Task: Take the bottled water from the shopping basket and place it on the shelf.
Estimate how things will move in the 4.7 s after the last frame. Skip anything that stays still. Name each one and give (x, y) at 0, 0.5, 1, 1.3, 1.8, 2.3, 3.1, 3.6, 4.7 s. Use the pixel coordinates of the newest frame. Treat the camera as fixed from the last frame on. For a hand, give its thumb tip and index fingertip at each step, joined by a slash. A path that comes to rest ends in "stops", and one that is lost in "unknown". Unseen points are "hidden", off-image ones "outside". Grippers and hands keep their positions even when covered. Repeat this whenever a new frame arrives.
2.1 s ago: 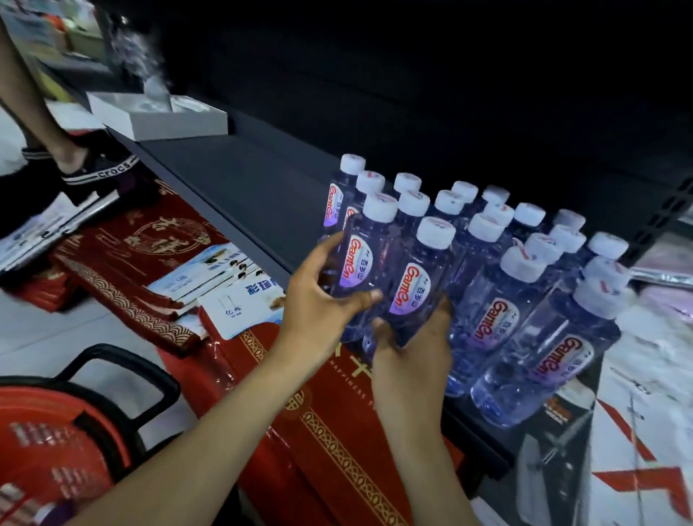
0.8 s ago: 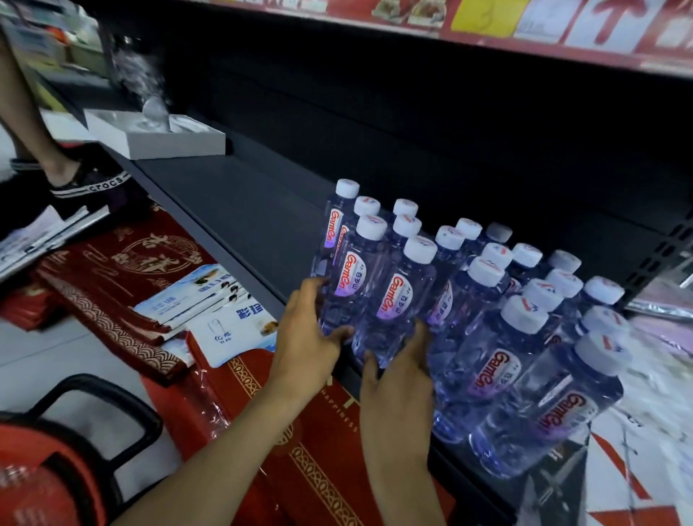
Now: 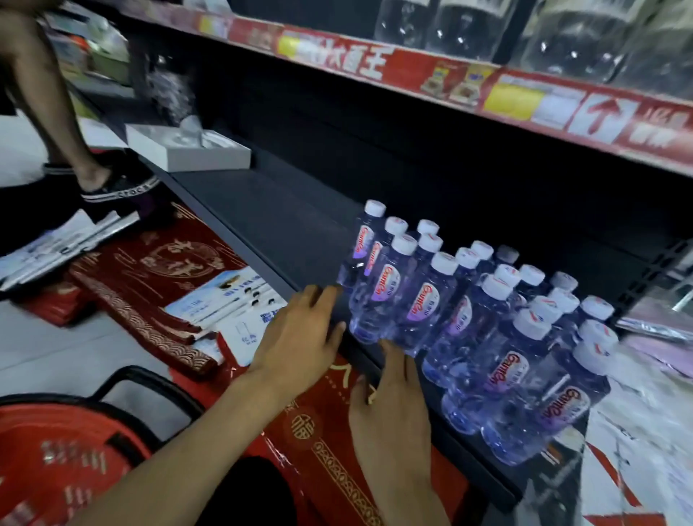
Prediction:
purple Ganten water bottle: hidden outside outside outside outside outside outside (215, 336) (314, 241)
purple Ganten water bottle: hidden outside outside outside outside outside outside (293, 357) (333, 261)
left hand: (343, 321)/(340, 287) (40, 440)/(51, 396) outside outside outside outside outside (220, 375)/(241, 309) (311, 252)/(324, 227)
right hand: (361, 370)/(377, 328) (84, 418)/(102, 389) outside outside outside outside outside (222, 427)/(277, 326) (300, 275)/(353, 257)

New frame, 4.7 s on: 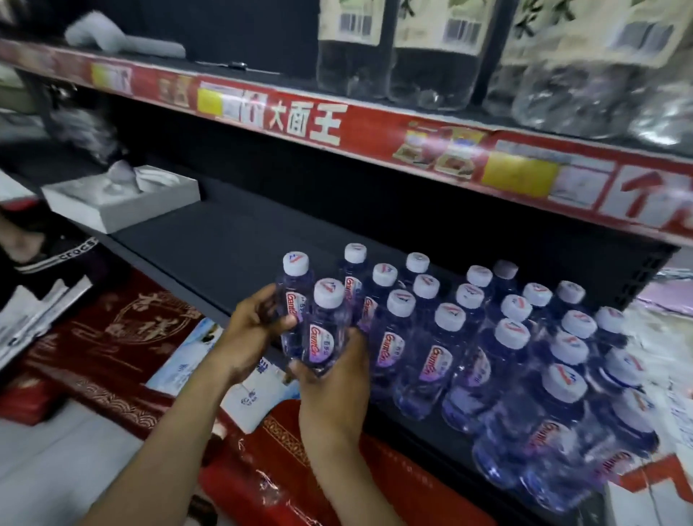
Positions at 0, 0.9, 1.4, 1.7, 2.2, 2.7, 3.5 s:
purple Ganten water bottle: (295, 306) (309, 290) stops
purple Ganten water bottle: (324, 334) (332, 306) stops
left hand: (295, 320)/(302, 289) (300, 304)/(305, 289) (278, 335)/(290, 294) (197, 369)/(208, 309) outside outside outside
right hand: (290, 360)/(344, 319) (305, 325)/(360, 301) (304, 370)/(328, 333) (236, 397)/(249, 359) outside outside outside

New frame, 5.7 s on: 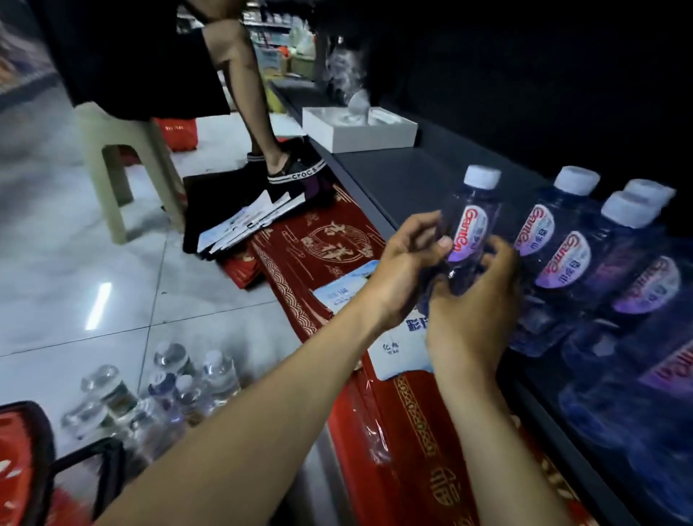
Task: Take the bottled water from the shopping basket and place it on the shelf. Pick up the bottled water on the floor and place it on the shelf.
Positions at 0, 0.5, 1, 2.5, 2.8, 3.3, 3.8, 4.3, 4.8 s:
purple Ganten water bottle: (463, 239) (484, 212) (495, 203) stops
clear bottle with cream floral label: hidden hidden hidden (98, 451) (108, 448) (160, 459) (166, 455) (162, 445) (75, 272)
clear bottle with cream floral label: hidden hidden hidden (174, 405) (190, 411) (222, 431) (225, 428) (221, 432) (154, 308)
left hand: (449, 247)/(451, 223) (469, 224)/(475, 203) (450, 221)/(453, 207) (105, 440)/(105, 428) (99, 447)/(111, 430) (158, 455)/(173, 441) (147, 487)/(176, 436) (163, 436)/(170, 400) (52, 190)/(104, 186)

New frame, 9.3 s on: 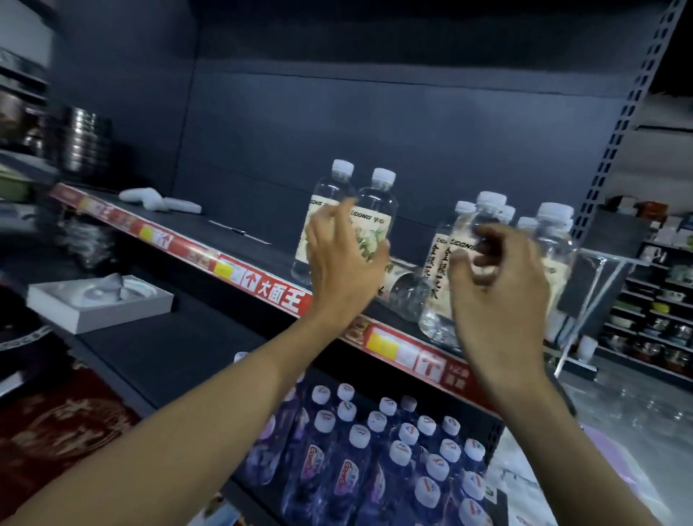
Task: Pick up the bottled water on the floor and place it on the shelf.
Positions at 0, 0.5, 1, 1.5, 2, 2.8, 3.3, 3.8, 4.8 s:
clear bottle with cream floral label: (401, 287) (393, 286) (387, 285) (389, 258) (391, 244) hidden hidden hidden hidden
left hand: (391, 238)/(354, 197) (327, 271)/(308, 213) (312, 263)/(298, 214) (310, 264)/(298, 215) (313, 263)/(296, 219) outside outside outside outside
right hand: (455, 244)/(480, 218) (348, 258)/(361, 258) (370, 291)/(387, 283) (347, 257)/(379, 253) (365, 254)/(427, 239) outside outside outside outside

